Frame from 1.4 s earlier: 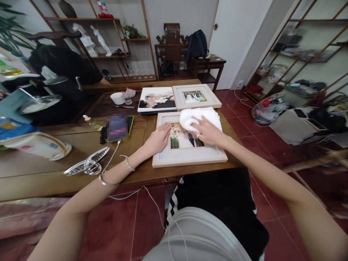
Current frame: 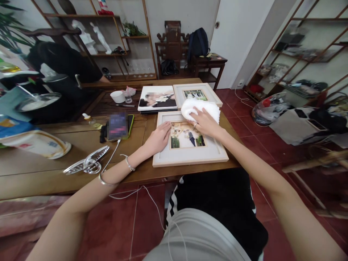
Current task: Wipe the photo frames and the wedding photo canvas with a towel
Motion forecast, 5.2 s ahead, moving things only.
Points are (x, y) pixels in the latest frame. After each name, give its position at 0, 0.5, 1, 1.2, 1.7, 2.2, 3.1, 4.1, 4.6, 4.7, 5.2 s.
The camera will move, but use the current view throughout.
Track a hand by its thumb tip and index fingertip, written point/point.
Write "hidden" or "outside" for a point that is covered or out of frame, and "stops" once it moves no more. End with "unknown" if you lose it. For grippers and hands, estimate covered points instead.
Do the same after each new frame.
white folded towel: (201, 111) (199, 142) (195, 122) (194, 109) (196, 147) (198, 130) (188, 142) (191, 94) (188, 111) (194, 112) (206, 110)
left hand: (171, 131)/(174, 125) (169, 132)/(174, 125) (169, 131)/(174, 125) (169, 131)/(174, 125) (167, 132)/(173, 123) (168, 132)/(173, 124) (169, 125)/(169, 118) (171, 131)/(173, 125) stops
right hand: (191, 122)/(187, 117) (195, 161)/(186, 161) (186, 135)/(183, 130) (188, 121)/(181, 115) (190, 165)/(182, 165) (184, 140)/(180, 134) (188, 157)/(176, 159) (196, 109)/(184, 97) (190, 122)/(180, 121) (199, 121)/(188, 121) (204, 121)/(198, 115)

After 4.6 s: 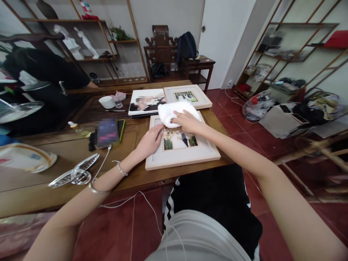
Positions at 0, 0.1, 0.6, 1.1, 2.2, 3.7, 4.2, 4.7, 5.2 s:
white folded towel: (178, 113) (185, 113) (197, 110) (200, 120) (197, 117) (200, 129) (196, 133) (192, 113) (200, 149)
right hand: (182, 123)/(171, 123) (190, 121)/(180, 122) (196, 121)/(189, 116) (199, 135)/(193, 134) (190, 130)/(186, 128) (193, 145)/(186, 143) (190, 147)/(183, 144) (184, 125)/(179, 121) (197, 170)/(188, 170)

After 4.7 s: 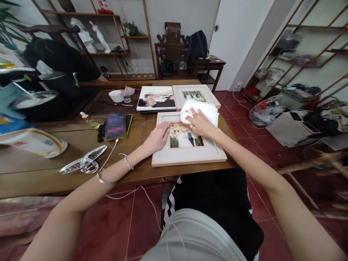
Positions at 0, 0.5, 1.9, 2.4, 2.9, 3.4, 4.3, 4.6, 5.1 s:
white folded towel: (200, 113) (207, 150) (193, 146) (194, 124) (190, 116) (190, 142) (187, 129) (186, 139) (188, 131)
left hand: (169, 131)/(171, 125) (169, 131)/(172, 124) (168, 131)/(172, 125) (169, 131)/(172, 125) (170, 128)/(172, 121) (170, 128)/(171, 123) (168, 124)/(169, 118) (167, 123)/(168, 119) (169, 125)/(175, 127)
right hand: (191, 125)/(186, 120) (202, 170)/(193, 170) (191, 166)/(179, 163) (186, 138)/(178, 133) (184, 131)/(176, 127) (187, 158)/(177, 158) (181, 144)/(171, 141) (186, 157)/(177, 159) (187, 139)/(183, 128)

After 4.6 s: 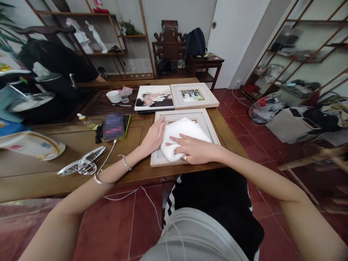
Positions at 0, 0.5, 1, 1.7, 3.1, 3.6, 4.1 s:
white folded towel: (184, 138) (186, 129) (175, 103) (211, 112) (200, 138) (201, 119) (199, 116)
left hand: (164, 123)/(166, 118) (167, 125)/(173, 127) (169, 131)/(171, 126) stops
right hand: (185, 156)/(175, 159) (185, 138)/(181, 127) (180, 119)/(168, 116) (210, 121)/(200, 121) (199, 152)/(186, 152) (197, 132)/(186, 126) (195, 129)/(187, 125)

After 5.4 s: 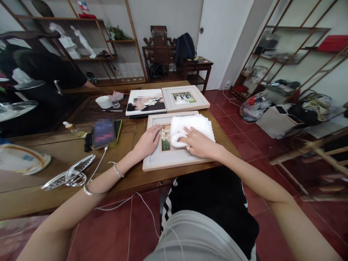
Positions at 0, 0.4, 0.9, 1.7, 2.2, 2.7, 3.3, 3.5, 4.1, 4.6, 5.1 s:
white folded towel: (192, 130) (190, 143) (192, 113) (185, 149) (186, 114) (186, 150) (179, 114) (177, 124) (196, 131) (179, 131) (203, 133)
left hand: (160, 134)/(163, 128) (161, 134)/(163, 128) (161, 134)/(163, 128) (160, 134)/(162, 127) (161, 133)/(163, 127) (160, 134)/(162, 127) (158, 131)/(163, 124) (157, 131)/(160, 120) (158, 133)/(162, 125) (157, 132)/(161, 124) (156, 133)/(154, 121)
right hand: (187, 145)/(177, 142) (188, 161)/(175, 156) (186, 126)/(179, 119) (183, 168)/(169, 164) (181, 126)/(172, 120) (184, 168)/(170, 167) (175, 127)/(165, 122) (172, 137)/(163, 136) (200, 145)/(187, 145) (182, 146)/(169, 145) (213, 148)/(199, 147)

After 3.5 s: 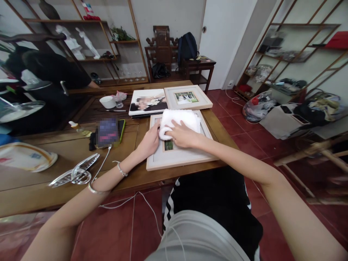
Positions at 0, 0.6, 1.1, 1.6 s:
white folded towel: (180, 124) (199, 131) (182, 131) (207, 133)
right hand: (175, 137)/(166, 136) (203, 145)/(190, 145) (185, 146)/(172, 145) (217, 148)/(202, 147)

